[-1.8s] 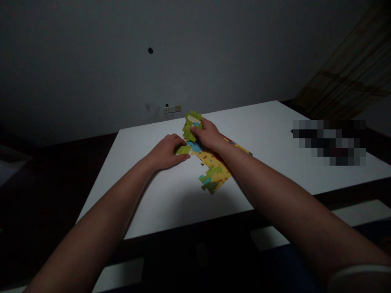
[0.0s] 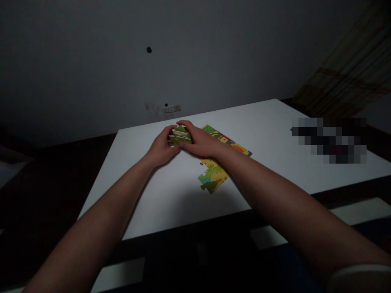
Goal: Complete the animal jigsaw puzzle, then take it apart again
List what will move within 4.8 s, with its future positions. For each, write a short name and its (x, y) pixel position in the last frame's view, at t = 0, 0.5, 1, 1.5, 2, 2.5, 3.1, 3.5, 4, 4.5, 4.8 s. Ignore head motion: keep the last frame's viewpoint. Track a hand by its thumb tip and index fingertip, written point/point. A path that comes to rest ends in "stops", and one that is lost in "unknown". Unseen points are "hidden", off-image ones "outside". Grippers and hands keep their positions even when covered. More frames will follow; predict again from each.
stack of jigsaw pieces: (180, 135) (192, 122) (191, 128) (191, 124) (185, 129) (193, 125) (185, 135) (185, 136) stops
cream and blue jigsaw piece: hidden hidden (184, 145) (184, 140) (181, 137) hidden hidden hidden hidden hidden hidden
left hand: (182, 146)/(179, 128) (182, 146)/(178, 129) (187, 150)/(184, 141) (183, 145)/(181, 140) (179, 140)/(173, 133) (184, 148)/(182, 135) (183, 147)/(182, 133) stops
right hand: (182, 145)/(174, 124) (189, 127)/(191, 115) (187, 127)/(190, 124) (186, 125)/(189, 118) (181, 134)/(180, 124) (190, 125)/(190, 119) (183, 139)/(177, 120) (183, 141)/(174, 129) stops

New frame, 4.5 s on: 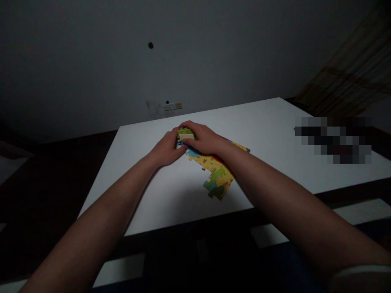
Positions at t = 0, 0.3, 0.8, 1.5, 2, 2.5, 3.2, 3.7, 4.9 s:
stack of jigsaw pieces: (186, 135) (186, 135) (187, 134) (187, 134) (187, 135) (186, 135) (187, 135) (196, 124) (197, 124)
left hand: (186, 146)/(187, 131) (186, 146)/(187, 131) (187, 146)/(187, 132) (186, 146)/(187, 135) (187, 146)/(188, 135) (186, 146)/(186, 137) (187, 146)/(187, 137) (191, 150)/(191, 136) (196, 166)/(198, 149)
right hand: (186, 141)/(177, 129) (186, 141)/(177, 129) (186, 139)/(178, 128) (187, 139)/(179, 127) (187, 140)/(178, 127) (186, 140)/(178, 128) (186, 140)/(178, 128) (194, 126)/(192, 114) (194, 126)/(193, 114)

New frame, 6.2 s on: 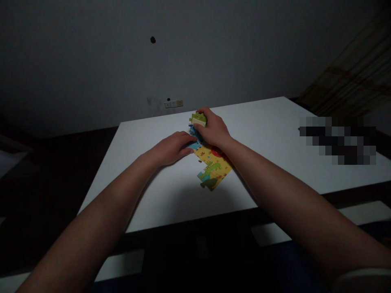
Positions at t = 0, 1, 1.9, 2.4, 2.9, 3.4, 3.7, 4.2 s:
stack of jigsaw pieces: (198, 123) (197, 123) (196, 125) (195, 126) (193, 128) stops
right hand: (195, 125)/(194, 113) (195, 126)/(193, 114) (194, 127)/(192, 115) (193, 129)/(190, 117) (191, 132)/(188, 121) stops

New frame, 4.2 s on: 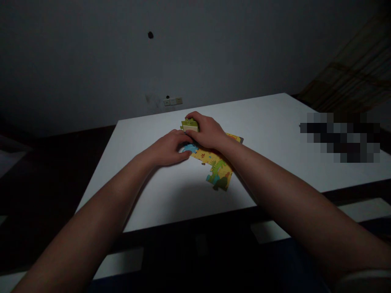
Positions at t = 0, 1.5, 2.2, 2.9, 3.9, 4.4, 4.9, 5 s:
stack of jigsaw pieces: (190, 127) (190, 128) (198, 121) (193, 124) stops
blue and yellow jigsaw piece: (191, 150) (182, 129) hidden hidden hidden hidden hidden hidden
dark green jigsaw piece: hidden hidden (189, 135) (185, 140) (179, 142) (175, 136) (176, 135) (178, 134)
left hand: (190, 155)/(196, 147) (181, 133)/(175, 122) (189, 146)/(187, 137) (192, 150)/(190, 135) (187, 157)/(186, 130) (181, 136)/(178, 124) (181, 133)/(175, 128) (183, 134)/(176, 129)
right hand: (188, 131)/(185, 120) (186, 130)/(182, 118) (196, 119)/(197, 114) (190, 122)/(191, 117) (185, 120)/(187, 116) unknown

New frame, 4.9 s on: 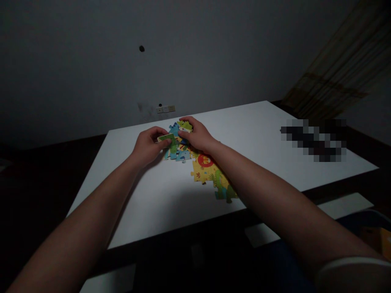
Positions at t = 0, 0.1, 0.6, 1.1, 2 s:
stack of jigsaw pieces: (181, 131) (181, 131) (180, 133) (177, 134) (162, 135)
right hand: (177, 132)/(177, 122) (177, 134)/(176, 123) (176, 134)/(175, 123) (174, 134)/(172, 125) (190, 115)/(190, 114)

